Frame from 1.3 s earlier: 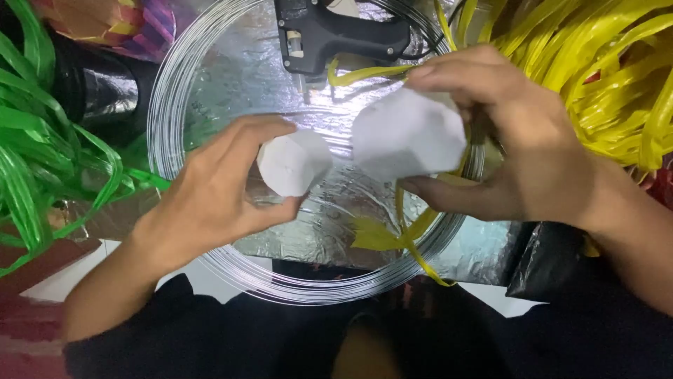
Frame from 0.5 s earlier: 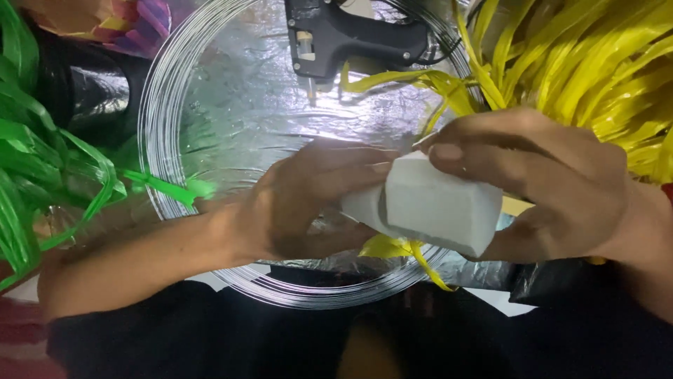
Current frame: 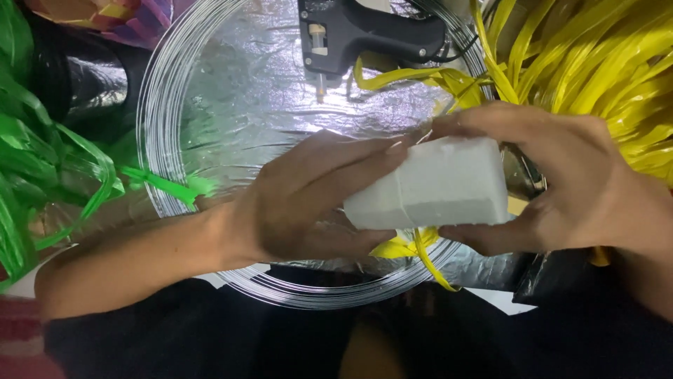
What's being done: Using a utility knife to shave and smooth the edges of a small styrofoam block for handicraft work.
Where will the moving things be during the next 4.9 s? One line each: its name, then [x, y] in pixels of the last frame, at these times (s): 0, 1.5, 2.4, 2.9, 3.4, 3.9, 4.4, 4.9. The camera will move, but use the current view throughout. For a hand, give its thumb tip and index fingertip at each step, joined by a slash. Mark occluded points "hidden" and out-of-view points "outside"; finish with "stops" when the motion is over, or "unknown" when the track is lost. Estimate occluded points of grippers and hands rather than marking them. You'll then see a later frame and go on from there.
small round white styrofoam piece: [373, 205] [369, 188] [363, 196] [313, 178] hidden hidden hidden hidden
larger faceted white styrofoam block: [452, 183] [440, 181] [443, 166] [428, 159] [409, 166] [390, 158] [383, 159] [395, 151]
utility knife with cream handle: [516, 206] [516, 206] [516, 206] [516, 206] [516, 206] [490, 196] [551, 207] [508, 176]
left hand: [399, 231]/[388, 156] [383, 232]/[373, 165] [355, 224]/[348, 197] [254, 191]/[307, 178] [386, 189]/[426, 141] [383, 185]/[408, 131] [404, 211]/[403, 121] [388, 180]/[393, 145]
right hand: [448, 242]/[445, 132] [427, 229]/[442, 142] [462, 188]/[458, 111] [449, 196]/[426, 121] [440, 206]/[452, 159] [514, 214]/[509, 194] [552, 242]/[515, 211] [527, 225]/[503, 175]

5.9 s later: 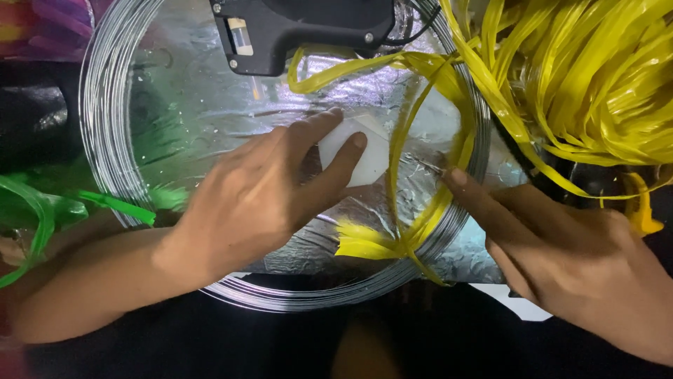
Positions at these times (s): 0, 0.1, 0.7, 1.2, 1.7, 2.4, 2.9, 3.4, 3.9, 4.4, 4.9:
utility knife with cream handle: [446, 173] [446, 172] [448, 173] [448, 176] [447, 187] [441, 185] [433, 177] [440, 183] [433, 175] [429, 169] [426, 166]
right hand: [501, 228]/[456, 175] [502, 222]/[457, 177] [499, 228]/[459, 181] [499, 236]/[458, 184] [517, 258]/[450, 197] [511, 253]/[444, 199] [510, 232]/[437, 184] [524, 253]/[445, 196] [516, 247]/[434, 185] [510, 226]/[436, 179] [501, 216]/[434, 181]

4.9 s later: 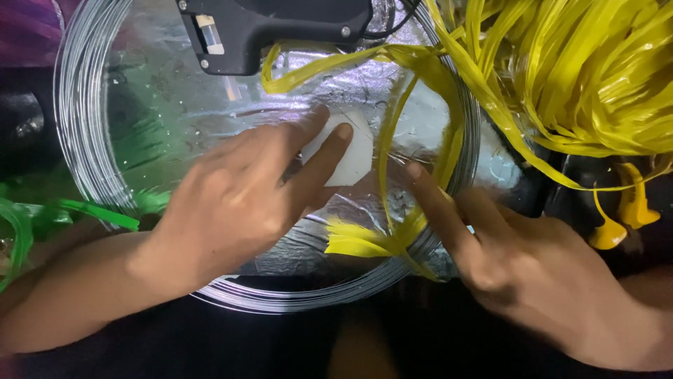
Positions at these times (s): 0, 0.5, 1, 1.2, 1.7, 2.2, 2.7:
utility knife with cream handle: [408, 165] [418, 178] [399, 161] [404, 165] [400, 160] [419, 170] [444, 190]
left hand: [338, 185]/[342, 133] [329, 173]/[346, 129] [331, 178]/[340, 134] [328, 182]/[341, 132] [327, 184]/[343, 131] [334, 174]/[337, 132] [332, 173]/[336, 130]
right hand: [490, 212]/[419, 179] [492, 243]/[418, 189] [475, 198]/[406, 171] [489, 207]/[412, 173] [496, 190]/[411, 170] [449, 256]/[421, 177] [513, 256]/[452, 198]

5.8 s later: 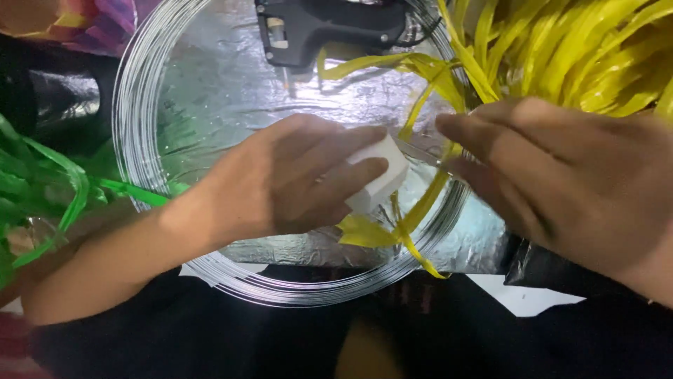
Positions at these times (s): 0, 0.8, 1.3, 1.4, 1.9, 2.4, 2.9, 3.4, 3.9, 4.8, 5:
larger faceted white styrofoam block: [373, 174] [365, 161] [356, 155] [363, 147] [364, 140] stops
utility knife with cream handle: [442, 163] [457, 173] [507, 170] [509, 176] [449, 155] [442, 156] stops
left hand: [363, 188]/[378, 166] [364, 192]/[360, 130] [360, 189]/[337, 144] [362, 182]/[347, 136] [362, 170]/[356, 143] [364, 169]/[359, 142] [361, 165]/[359, 143] [363, 163]/[358, 141] [360, 162]/[359, 143] [358, 157]/[357, 143] [351, 150]/[356, 144]
right hand: [439, 183]/[449, 124] [467, 213]/[474, 164] [540, 203]/[518, 186] [518, 207]/[501, 204] [500, 207]/[458, 160] [498, 207]/[452, 158] stops

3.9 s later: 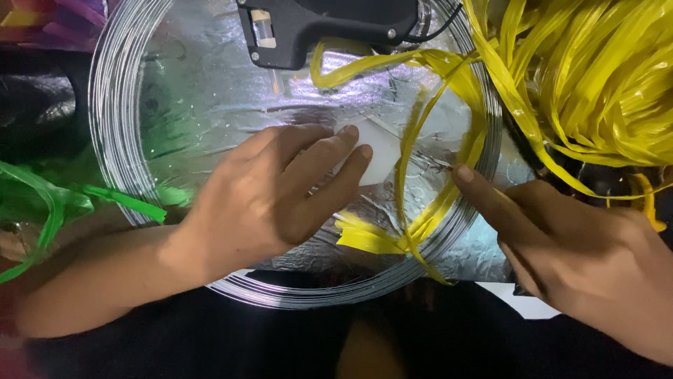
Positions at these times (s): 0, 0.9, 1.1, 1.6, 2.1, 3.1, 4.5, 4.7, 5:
utility knife with cream handle: [453, 167] [454, 166] [454, 166] [454, 168] [453, 168] [454, 170] [436, 162] [452, 172] [446, 167]
left hand: [362, 175]/[361, 155] [359, 170]/[359, 156] [352, 161]/[357, 157] [344, 155]/[356, 155] [347, 156]/[358, 154] [344, 155]/[357, 153] [349, 160]/[359, 151] [348, 154]/[359, 151] [345, 156]/[360, 150]
right hand: [517, 223]/[464, 171] [513, 225]/[467, 171] [514, 225]/[466, 171] [520, 221]/[465, 172] [514, 227]/[464, 172] [515, 225]/[466, 171] [504, 216]/[446, 171] [508, 222]/[462, 173] [505, 226]/[455, 173]

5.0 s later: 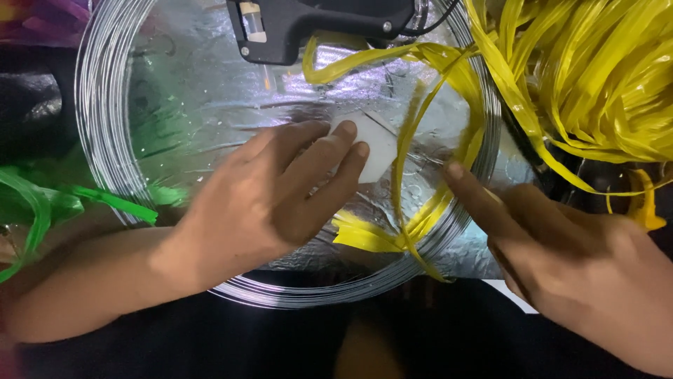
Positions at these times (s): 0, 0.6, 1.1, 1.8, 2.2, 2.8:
utility knife with cream handle: [444, 164] [437, 163] [432, 161] [433, 162] [423, 155] [426, 157]
left hand: [340, 154]/[356, 148] [336, 153]/[358, 146] [335, 152]/[358, 142] [339, 150]/[360, 147] [348, 157]/[359, 148] [352, 162]/[360, 149]
right hand: [503, 224]/[453, 171] [493, 225]/[442, 170] [509, 222]/[439, 172] [524, 228]/[441, 173] [504, 207]/[433, 166] [518, 210]/[438, 166]

